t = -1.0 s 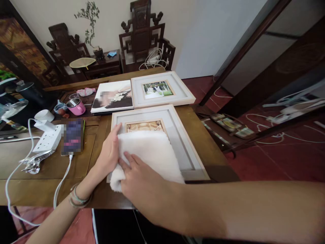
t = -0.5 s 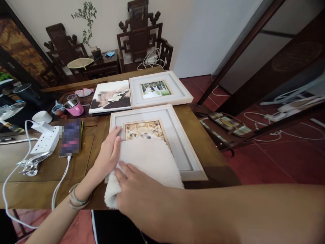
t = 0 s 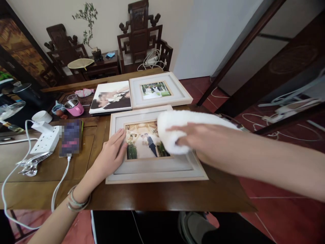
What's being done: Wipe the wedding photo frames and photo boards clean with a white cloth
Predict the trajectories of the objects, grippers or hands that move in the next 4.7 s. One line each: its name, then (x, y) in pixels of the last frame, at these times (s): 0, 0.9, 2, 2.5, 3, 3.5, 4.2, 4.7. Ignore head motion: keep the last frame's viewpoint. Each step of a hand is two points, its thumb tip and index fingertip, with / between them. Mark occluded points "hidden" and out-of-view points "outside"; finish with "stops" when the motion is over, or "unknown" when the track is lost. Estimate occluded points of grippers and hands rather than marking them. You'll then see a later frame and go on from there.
white fluffy cloth: (189, 130) hidden (172, 120) (182, 157) (165, 110) (180, 164) (165, 136) (161, 128)

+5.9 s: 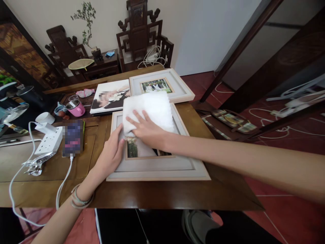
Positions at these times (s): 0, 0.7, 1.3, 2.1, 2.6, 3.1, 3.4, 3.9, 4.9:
white fluffy cloth: (148, 115) (171, 129) (152, 110) (218, 146) (195, 115) (198, 149) (178, 110) (191, 152) (176, 121)
left hand: (124, 140)/(123, 125) (124, 142)/(128, 130) (114, 148)/(129, 137) (117, 145)/(128, 132) (117, 143)/(127, 131) (118, 144)/(127, 131) (117, 143)/(127, 131) (117, 144)/(127, 131) (121, 141)/(127, 131)
right hand: (141, 133)/(132, 132) (168, 146)/(155, 153) (150, 123)/(146, 129) (215, 167)/(200, 176) (188, 133)/(176, 135) (183, 161)/(169, 162) (173, 124)/(162, 125) (181, 176)/(166, 172) (169, 137)/(152, 134)

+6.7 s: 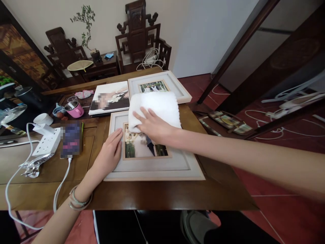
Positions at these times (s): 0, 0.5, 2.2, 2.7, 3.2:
white fluffy cloth: (154, 113) (157, 153) (149, 151) (153, 159) (193, 160)
left hand: (122, 142)/(126, 132) (121, 143)/(125, 132) (119, 140)/(121, 127) (116, 144)/(124, 131) (114, 145)/(123, 131)
right hand: (150, 133)/(138, 129) (158, 186)/(141, 178) (140, 180)/(138, 177) (148, 187)/(145, 192) (180, 202)/(173, 196)

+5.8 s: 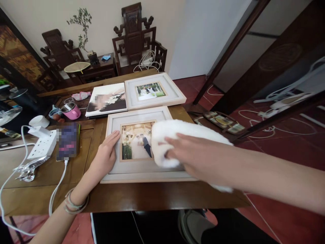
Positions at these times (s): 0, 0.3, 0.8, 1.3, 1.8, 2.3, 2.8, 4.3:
white fluffy cloth: hidden (170, 113) (179, 157) (163, 123) (158, 140) (155, 142) (144, 117) (140, 167)
left hand: (113, 147)/(123, 134) (113, 148)/(123, 135) (113, 147)/(122, 135) (113, 148)/(122, 135) (113, 147)/(123, 134) (116, 146)/(123, 134) (116, 146)/(123, 135) (113, 137)/(116, 128)

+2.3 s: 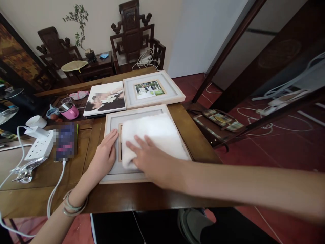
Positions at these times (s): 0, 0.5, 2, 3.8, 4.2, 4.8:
white fluffy cloth: (153, 141) (143, 116) (139, 167) (186, 117) (177, 156) (131, 113)
left hand: (114, 146)/(121, 133) (114, 146)/(122, 134) (111, 137)/(114, 127) (115, 142)/(120, 132) (116, 143)/(120, 132) (113, 144)/(122, 133)
right hand: (147, 169)/(134, 163) (137, 134)/(126, 133) (125, 205)/(122, 196) (179, 140)/(168, 141) (172, 169)/(155, 173) (130, 127)/(124, 132)

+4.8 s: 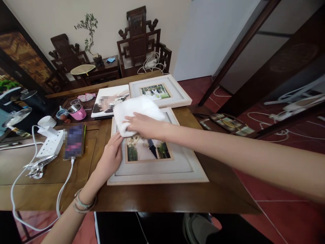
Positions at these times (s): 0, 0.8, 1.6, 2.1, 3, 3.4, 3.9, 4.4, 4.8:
white fluffy cloth: (138, 115) (190, 158) (177, 163) (159, 125) (150, 134) (155, 154) (145, 146) (194, 163) (164, 166)
left hand: (121, 144)/(129, 134) (118, 147)/(127, 134) (118, 146)/(127, 134) (118, 147)/(126, 134) (117, 147)/(126, 133) (118, 144)/(125, 132) (116, 139)/(118, 127) (118, 146)/(124, 131) (118, 146)/(127, 133)
right hand: (137, 129)/(131, 133) (198, 173)/(172, 174) (171, 191)/(150, 179) (152, 146)/(141, 142) (142, 150)/(131, 147) (152, 173)/(135, 171) (138, 171)/(129, 170) (183, 204)/(165, 193) (165, 202)/(144, 191)

